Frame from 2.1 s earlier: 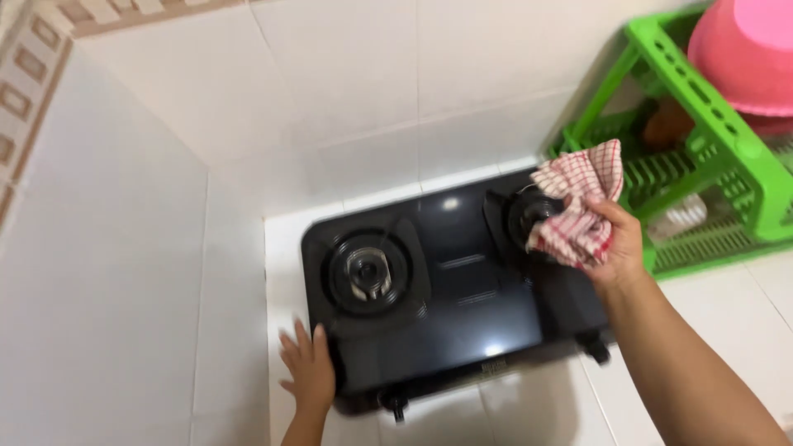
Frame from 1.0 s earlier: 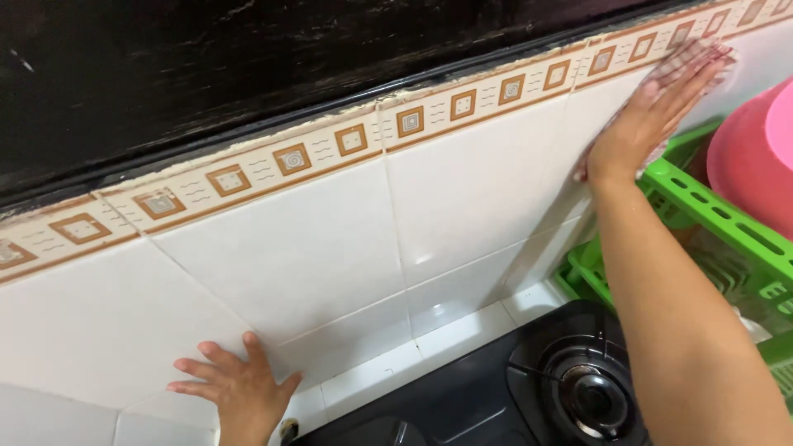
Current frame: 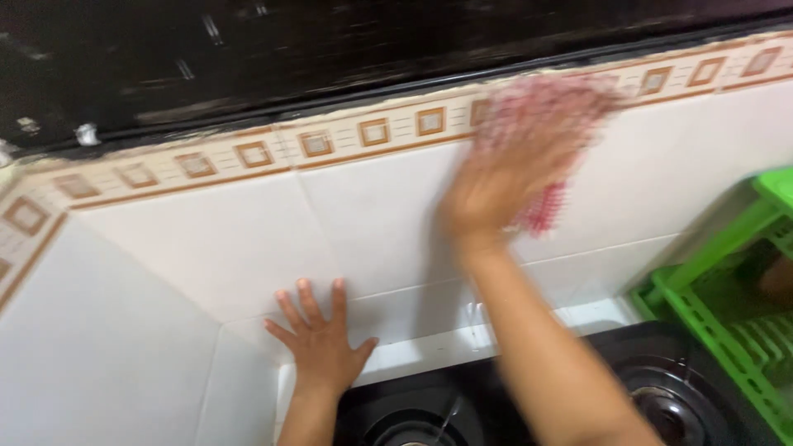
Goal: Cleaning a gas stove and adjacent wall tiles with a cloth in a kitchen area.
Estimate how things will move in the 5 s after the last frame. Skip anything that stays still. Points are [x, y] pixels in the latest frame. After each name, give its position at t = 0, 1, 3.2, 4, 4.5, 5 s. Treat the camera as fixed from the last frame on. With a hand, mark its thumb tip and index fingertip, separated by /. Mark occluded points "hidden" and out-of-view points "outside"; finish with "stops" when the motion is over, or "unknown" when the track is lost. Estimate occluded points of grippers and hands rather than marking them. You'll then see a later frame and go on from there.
red and white checkered cloth: [545, 136] [507, 143] [739, 157] outside [301, 240] [680, 180]
left hand: [374, 341]/[338, 277] outside/[308, 445] unknown
right hand: [487, 146]/[554, 112] [459, 155]/[525, 128] [691, 151]/[781, 130] outside [318, 250]/[273, 231] [695, 131]/[732, 118]

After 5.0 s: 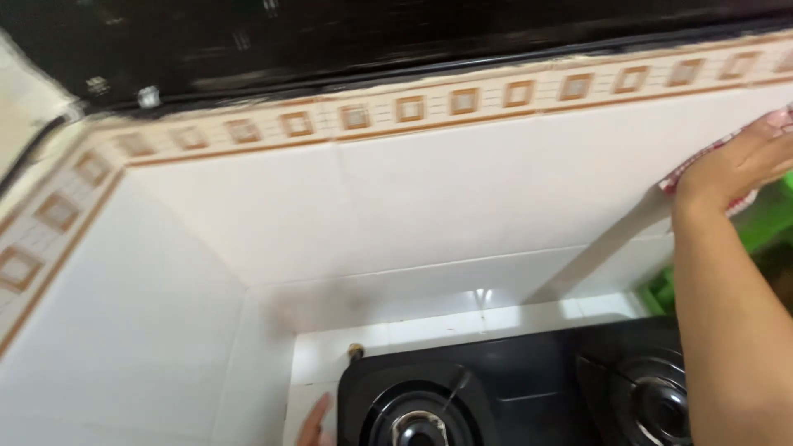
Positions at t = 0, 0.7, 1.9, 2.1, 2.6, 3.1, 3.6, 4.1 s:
red and white checkered cloth: [725, 167] [256, 265] [476, 295] [380, 288] [634, 256] [654, 179] [576, 297] [374, 304]
left hand: [342, 427]/[331, 411] outside/[361, 411] outside/[361, 416] outside/[365, 421] outside/[349, 422] outside/[347, 426] outside/[342, 433] outside/[356, 420]
right hand: [747, 117]/[785, 106] [242, 281]/[211, 268] [485, 300]/[444, 309] [375, 305]/[342, 300] [618, 241]/[666, 235] [587, 181]/[649, 159] [522, 257]/[567, 260] [461, 292]/[426, 301]

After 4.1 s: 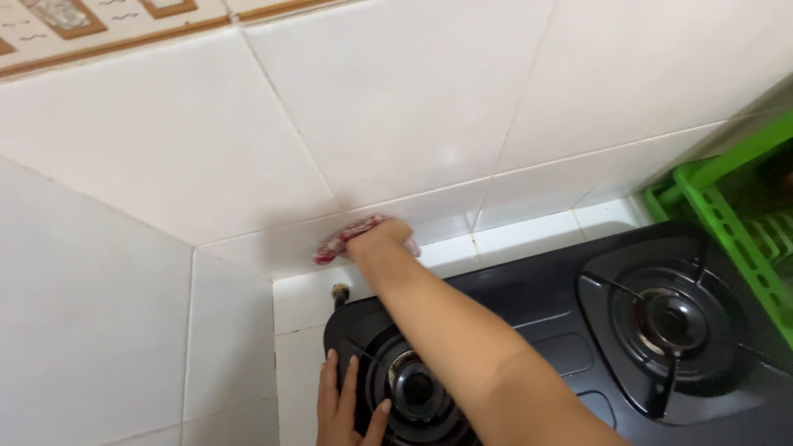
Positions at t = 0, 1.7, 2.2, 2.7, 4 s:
red and white checkered cloth: [357, 238] hidden [424, 106] outside [330, 264]
left hand: [383, 404]/[352, 361] [499, 373]/[499, 377] unknown

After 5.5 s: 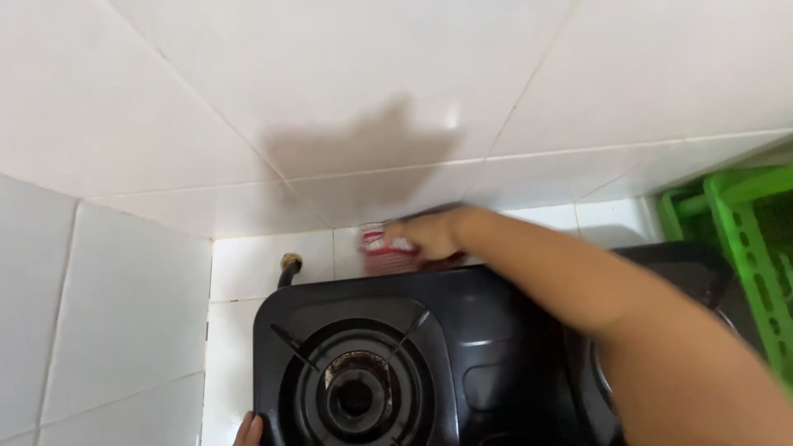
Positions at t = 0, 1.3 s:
red and white checkered cloth: [394, 248] [252, 268]
left hand: [294, 430]/[261, 400] outside/[271, 426]
right hand: [414, 272]/[387, 247] [241, 256]/[274, 281]

